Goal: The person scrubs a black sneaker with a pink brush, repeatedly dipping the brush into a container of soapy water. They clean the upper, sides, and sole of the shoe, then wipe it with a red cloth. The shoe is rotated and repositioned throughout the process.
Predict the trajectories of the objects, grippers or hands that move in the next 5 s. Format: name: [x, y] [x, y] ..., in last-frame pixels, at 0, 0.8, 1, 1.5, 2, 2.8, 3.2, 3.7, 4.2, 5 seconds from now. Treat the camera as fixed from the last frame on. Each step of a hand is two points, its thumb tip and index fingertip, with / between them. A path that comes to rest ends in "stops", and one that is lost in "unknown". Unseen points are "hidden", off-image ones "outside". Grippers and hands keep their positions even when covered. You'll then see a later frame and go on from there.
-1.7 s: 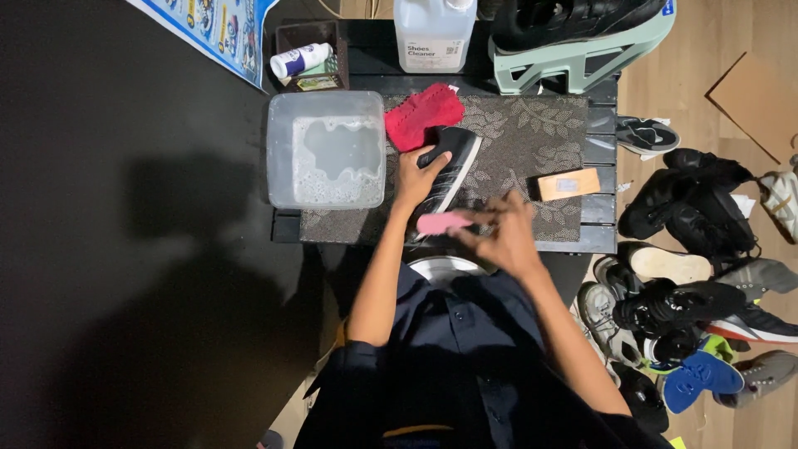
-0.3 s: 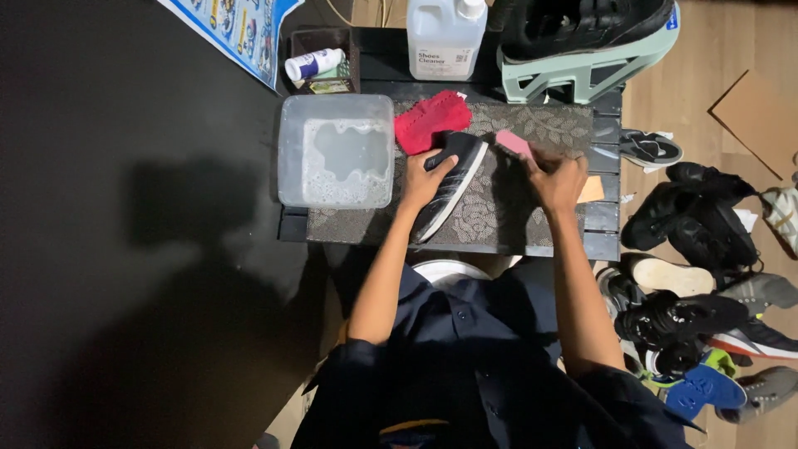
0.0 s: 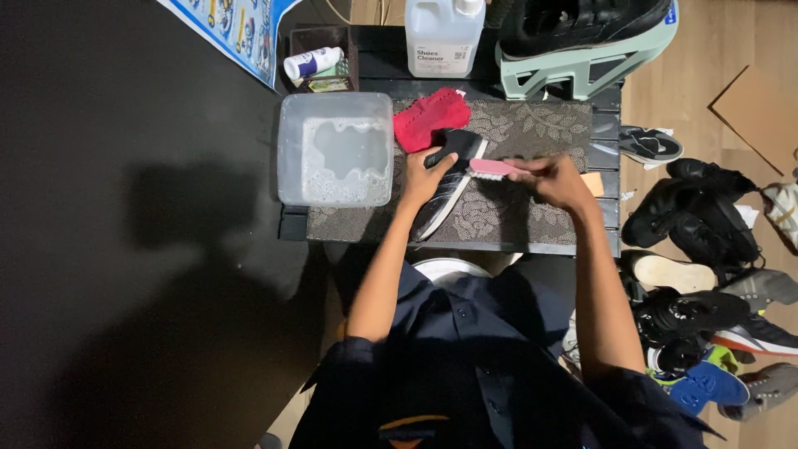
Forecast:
black sneaker with white sole: [449, 181] [478, 189] [477, 191] [479, 189] [469, 192] [454, 181] [465, 194] [461, 182] [462, 187] [463, 189]
pink scrub brush: [497, 168] [533, 146] [527, 172] [513, 190] [505, 190] [506, 195] [495, 200] [500, 224] [484, 236] [481, 250]
red cloth: [430, 118] [430, 118] [430, 118] [433, 114] [469, 126] [483, 213] [465, 135] [464, 218] [465, 106] [444, 138]
left hand: [453, 156]/[450, 159] [476, 157]/[471, 161] [473, 151]/[464, 160] [438, 133]/[438, 112] [466, 142]/[478, 121] [478, 239]/[489, 221] [459, 142]/[465, 124] [482, 244]/[494, 232] [456, 135]/[465, 118] [440, 159]/[433, 124]
right hand: [511, 178]/[510, 165] [519, 173]/[519, 176] [500, 199]/[513, 196] [470, 230]/[499, 208] [466, 231]/[495, 215] [466, 234]/[493, 218] [457, 248]/[488, 219] [463, 239]/[494, 209] [453, 250]/[480, 235] [453, 250]/[482, 246]

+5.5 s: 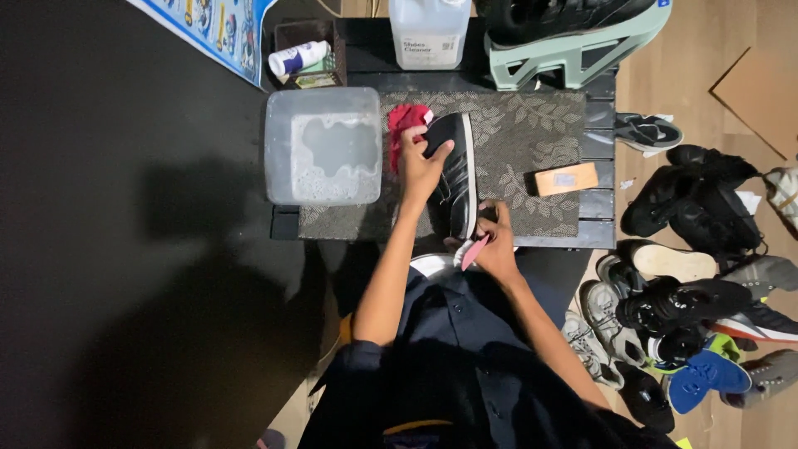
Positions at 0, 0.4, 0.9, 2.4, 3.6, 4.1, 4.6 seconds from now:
black sneaker with white sole: [454, 175] [456, 155] [447, 166] [478, 191] [494, 175] [479, 196] [481, 196]
pink scrub brush: [474, 251] [485, 241] [541, 146] [399, 47] [323, 134] [289, 142] [409, 177]
left hand: [453, 141]/[425, 129] [451, 140]/[432, 89] [423, 132]/[429, 122] [404, 91]/[414, 80] [308, 148]/[311, 145] [283, 159]/[286, 150] [391, 198]/[402, 167]
right hand: [446, 246]/[477, 210] [486, 250]/[496, 243] [551, 180]/[545, 157] [497, 186]/[504, 197] [503, 183]/[532, 157] [468, 218]/[493, 177] [468, 213]/[478, 181]

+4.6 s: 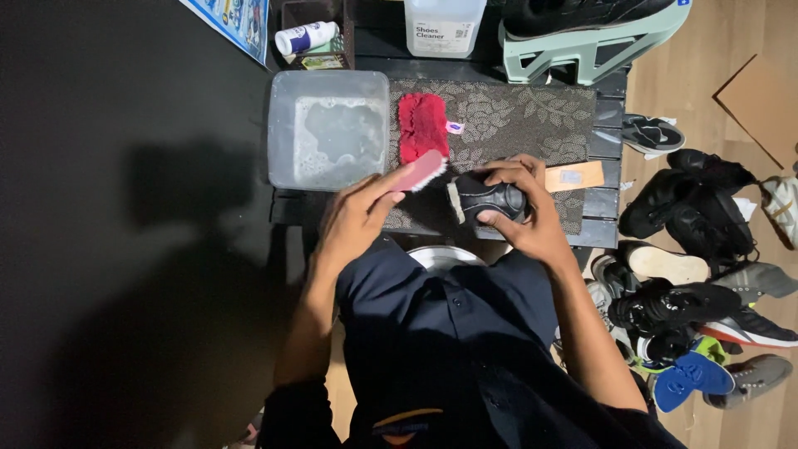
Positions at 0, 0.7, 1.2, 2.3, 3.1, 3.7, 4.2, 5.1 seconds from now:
black sneaker with white sole: [487, 198] [485, 194] [489, 192] [491, 200] [495, 200] [497, 202] [497, 202] [509, 204]
pink scrub brush: [415, 176] [442, 165] [464, 216] [443, 183] [460, 219] [455, 200] [453, 186] [475, 212]
left hand: [396, 197]/[410, 165] [435, 160]/[419, 167] [452, 197]/[429, 207] [438, 168]/[416, 173] [454, 197]/[433, 193] [451, 180]/[433, 182] [453, 172]/[432, 174] [473, 188]/[449, 191]
right hand: [473, 215]/[485, 184] [477, 203]/[483, 179] [485, 202]/[491, 185] [484, 212]/[488, 195] [485, 213]/[489, 196] [487, 214]/[490, 198] [488, 214]/[492, 199] [492, 219]/[501, 188]

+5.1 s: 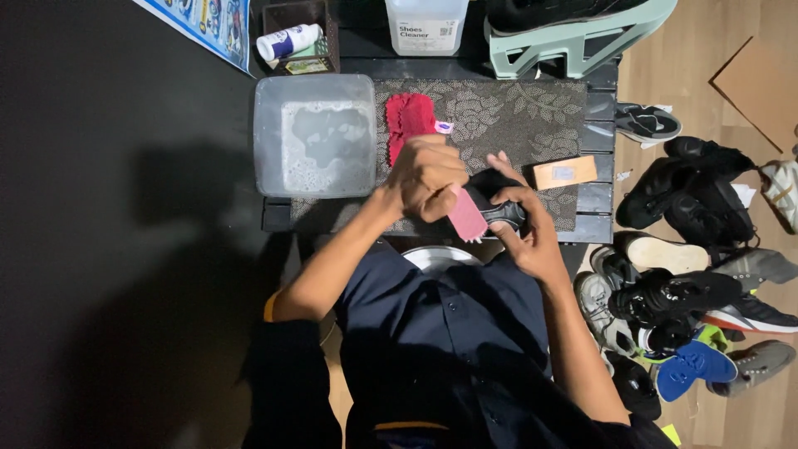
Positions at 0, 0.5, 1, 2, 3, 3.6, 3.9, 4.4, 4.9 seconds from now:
black sneaker with white sole: [495, 203] [490, 208] [491, 207] [494, 194] [503, 176] [498, 181] [486, 185] stops
pink scrub brush: [463, 212] [446, 184] [448, 190] [466, 170] [455, 197] [451, 192] [440, 173] [447, 199] [441, 182]
left hand: [459, 189]/[436, 191] [441, 169]/[427, 186] [447, 199]/[441, 190] [461, 191]/[458, 155] [449, 208]/[457, 192] [452, 205]/[458, 189] [438, 188]/[446, 171] [451, 218]/[456, 201] [443, 199]/[450, 171]
right hand: [478, 219]/[487, 188] [490, 230]/[493, 206] [489, 229]/[488, 202] [484, 190]/[506, 174] [506, 179]/[517, 156] [501, 174]/[496, 155] [485, 179]/[480, 160] [484, 176]/[480, 159] [491, 176]/[485, 157]

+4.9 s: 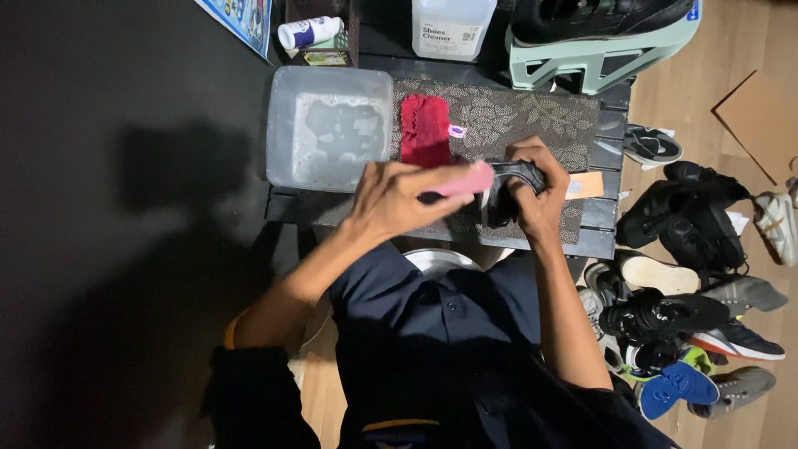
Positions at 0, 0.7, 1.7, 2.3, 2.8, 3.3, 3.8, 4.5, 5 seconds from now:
black sneaker with white sole: [509, 188] [507, 191] [519, 178] [526, 172] [524, 171] [517, 172] [513, 183] [515, 187] [514, 191]
pink scrub brush: [463, 181] [465, 168] [491, 186] [485, 213] [486, 182] [482, 165] [472, 157] [474, 150] [481, 178]
left hand: [462, 198]/[473, 170] [463, 188]/[475, 169] [488, 202]/[489, 177] [481, 225]/[489, 207] [480, 200]/[494, 181] [473, 185]/[484, 163] [467, 176]/[481, 150] [462, 144]/[467, 138] [484, 139]/[461, 151]
right hand: [512, 180]/[507, 160] [510, 187]/[504, 166] [531, 165]/[534, 150] [547, 157]/[551, 141] [539, 156]/[539, 139] [526, 154]/[526, 137] [519, 172]/[515, 153] [523, 180]/[516, 160] [518, 185]/[509, 169]

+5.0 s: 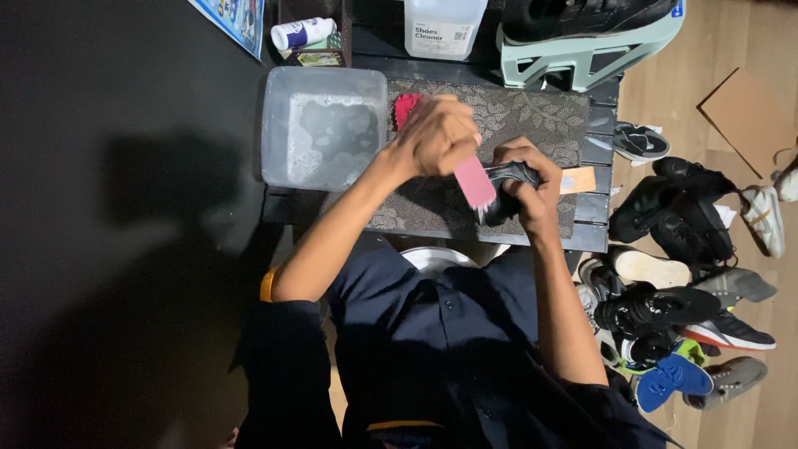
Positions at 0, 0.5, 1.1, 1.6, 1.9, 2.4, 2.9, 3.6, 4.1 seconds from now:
black sneaker with white sole: [504, 190] [501, 192] [503, 194] [504, 183] [499, 184] [506, 172] [510, 175] [519, 142] [486, 177]
pink scrub brush: [471, 178] [456, 151] [461, 146] [457, 137] [478, 158] [471, 210] [492, 173] [465, 202] [440, 172]
left hand: [474, 139]/[452, 151] [455, 117]/[437, 131] [462, 106]/[428, 120] [441, 139]/[426, 141] [461, 185]/[464, 144] [461, 229]/[461, 208] [475, 192]/[475, 165] [453, 217]/[454, 193] [438, 190]/[431, 163]
right hand: [508, 183]/[498, 168] [506, 186]/[497, 171] [507, 191]/[498, 172] [514, 175]/[513, 157] [507, 169]/[511, 154] [519, 162]/[521, 148] [522, 156]/[529, 135] [521, 137]/[595, 94] [481, 148]/[495, 121]

